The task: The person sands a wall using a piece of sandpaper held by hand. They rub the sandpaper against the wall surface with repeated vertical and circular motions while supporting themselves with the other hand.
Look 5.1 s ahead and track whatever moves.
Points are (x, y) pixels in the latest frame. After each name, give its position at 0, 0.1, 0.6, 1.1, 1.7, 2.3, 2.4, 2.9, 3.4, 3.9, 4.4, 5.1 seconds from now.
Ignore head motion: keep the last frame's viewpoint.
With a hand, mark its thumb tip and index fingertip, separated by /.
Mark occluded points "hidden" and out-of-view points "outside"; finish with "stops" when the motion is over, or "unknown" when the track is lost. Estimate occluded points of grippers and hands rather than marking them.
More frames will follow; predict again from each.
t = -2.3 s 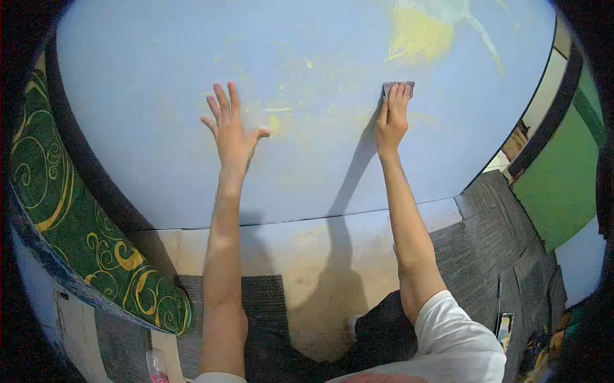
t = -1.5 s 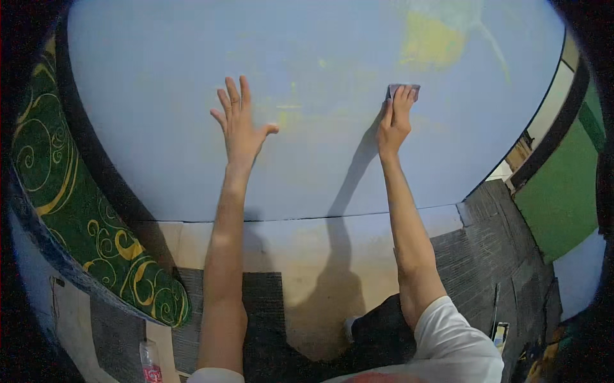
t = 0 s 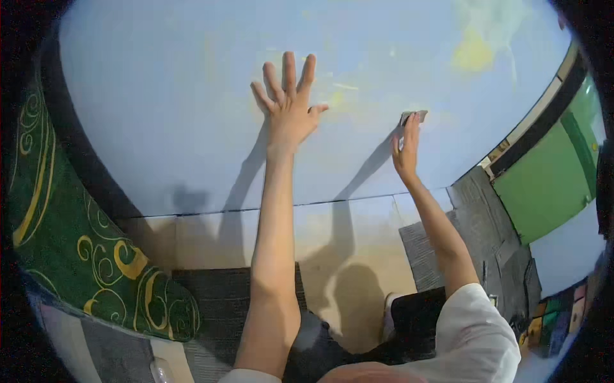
grey-brown piece of sandpaper: (413, 119) (414, 120) (408, 115) (420, 93) (412, 94) (407, 97) (409, 97) (414, 97) (422, 96) (425, 90) (428, 84) (422, 95)
left hand: (326, 106)/(309, 59) (327, 108)/(309, 60) (313, 110)/(293, 60) (292, 133)/(284, 78) (347, 126)/(307, 83) (333, 117)/(290, 70) (338, 110)/(291, 63) (328, 89)/(264, 60) (323, 99)/(297, 47) (329, 92)/(304, 44) (324, 92)/(302, 44) (339, 118)/(303, 64)
right hand: (394, 133)/(411, 113) (398, 141)/(409, 117) (395, 133)/(407, 111) (405, 105)/(420, 91) (401, 107)/(413, 93) (402, 114)/(410, 96) (402, 114)/(410, 96) (406, 117)/(415, 97) (403, 112)/(417, 92) (404, 107)/(418, 85) (407, 104)/(418, 82) (401, 113)/(412, 92)

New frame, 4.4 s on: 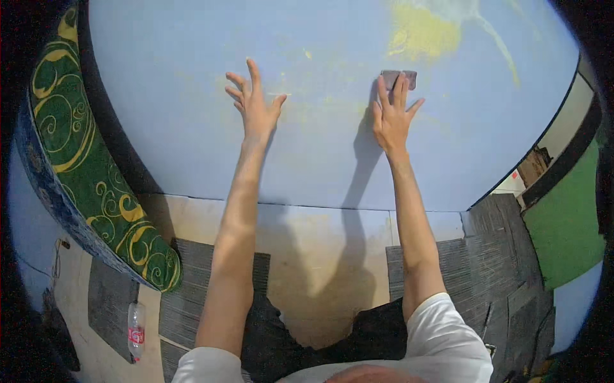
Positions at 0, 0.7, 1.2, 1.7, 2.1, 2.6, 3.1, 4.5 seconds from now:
grey-brown piece of sandpaper: (398, 80) (394, 94) (388, 95) (390, 97) (386, 97) (376, 99) (389, 96) (390, 100)
left hand: (284, 97)/(250, 60) (303, 121)/(257, 75) (303, 124)/(258, 76) (297, 116)/(256, 77) stops
right hand: (377, 105)/(382, 79) (370, 115)/(382, 92) (371, 117)/(382, 94) (367, 119)/(376, 95) (369, 120)/(376, 96) (365, 121)/(368, 98) (368, 117)/(382, 93) (371, 119)/(382, 98)

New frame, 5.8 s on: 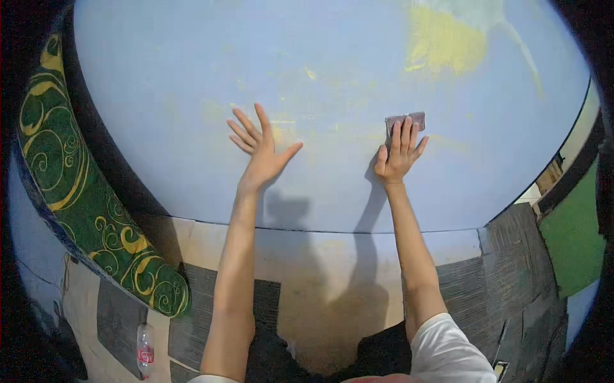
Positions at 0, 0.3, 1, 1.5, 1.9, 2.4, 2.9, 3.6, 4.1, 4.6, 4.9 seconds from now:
grey-brown piece of sandpaper: (405, 124) (410, 125) (393, 114) (375, 106) (328, 105) (382, 120) (404, 100) (400, 123) (417, 114) (416, 118) (416, 112)
left hand: (304, 148)/(254, 106) (308, 149)/(259, 107) (282, 154)/(254, 109) (314, 120)/(308, 84) (323, 116)/(331, 103) (300, 107)/(270, 61) (299, 130)/(273, 79) (298, 128)/(271, 114) (298, 128)/(275, 116) (297, 127)/(275, 114) (294, 127)/(270, 114)
right hand: (385, 145)/(398, 122) (392, 141)/(400, 124) (387, 130)/(389, 110) (377, 120)/(375, 113) (348, 123)/(336, 103) (393, 139)/(386, 119) (389, 129)/(404, 100) (380, 146)/(398, 120) (389, 134)/(410, 109) (389, 137)/(407, 111) (388, 134)/(403, 106)

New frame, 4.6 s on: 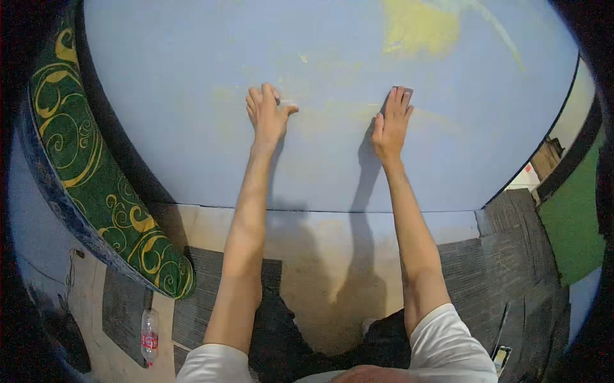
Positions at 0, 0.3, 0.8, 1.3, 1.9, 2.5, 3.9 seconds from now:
grey-brown piece of sandpaper: (402, 97) (402, 91) (400, 111) (409, 106) (406, 114) (403, 116) (242, 169)
left hand: (294, 109)/(274, 96) (291, 108)/(269, 97) (292, 109)/(271, 95) (292, 109)/(270, 96) (292, 110)/(268, 97) (294, 107)/(274, 95) (247, 164)/(238, 167)
right hand: (378, 115)/(393, 90) (377, 112)/(390, 86) (378, 124)/(392, 99) (387, 120)/(404, 97) (386, 126)/(401, 103) (385, 129)/(398, 108) (368, 104)/(379, 83)

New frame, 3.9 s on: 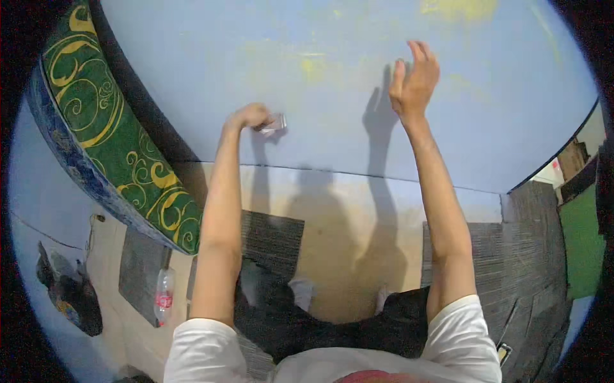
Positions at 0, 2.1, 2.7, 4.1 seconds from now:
grey-brown piece of sandpaper: (272, 124) (239, 27) hidden (245, 3)
left hand: (278, 120)/(269, 122) (245, 49)/(236, 28) (271, 171)/(272, 171) (249, 21)/(240, 10)
right hand: (402, 63)/(414, 43) (395, 100)/(433, 60) (389, 98)/(428, 57) (390, 83)/(427, 53)

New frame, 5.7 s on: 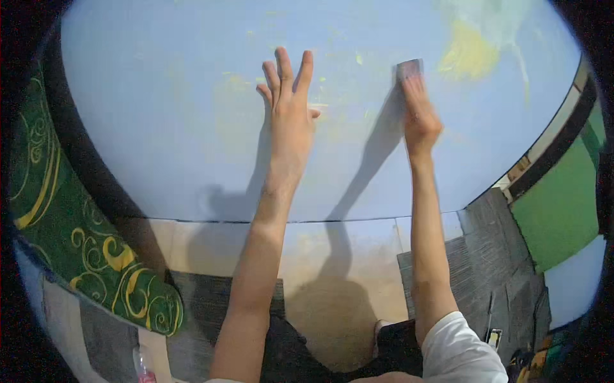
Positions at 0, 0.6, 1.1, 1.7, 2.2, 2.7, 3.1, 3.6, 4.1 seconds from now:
grey-brown piece of sandpaper: (410, 73) (396, 87) (429, 57) (418, 58) (430, 62) (416, 57) (431, 38) (435, 61) hidden
left hand: (314, 108)/(310, 54) (322, 107)/(318, 56) (322, 108)/(314, 53) (305, 120)/(294, 58) (318, 91)/(302, 45) (319, 103)/(292, 33) (332, 100)/(299, 17) (342, 98)/(301, 27) (340, 84)/(297, 21)
right hand: (407, 95)/(403, 76) (406, 104)/(397, 86) (414, 87)/(424, 57) (395, 82)/(413, 54) (408, 84)/(427, 59) (389, 89)/(411, 56) (401, 71)/(419, 39) (409, 86)/(422, 58) (410, 88)/(430, 58)

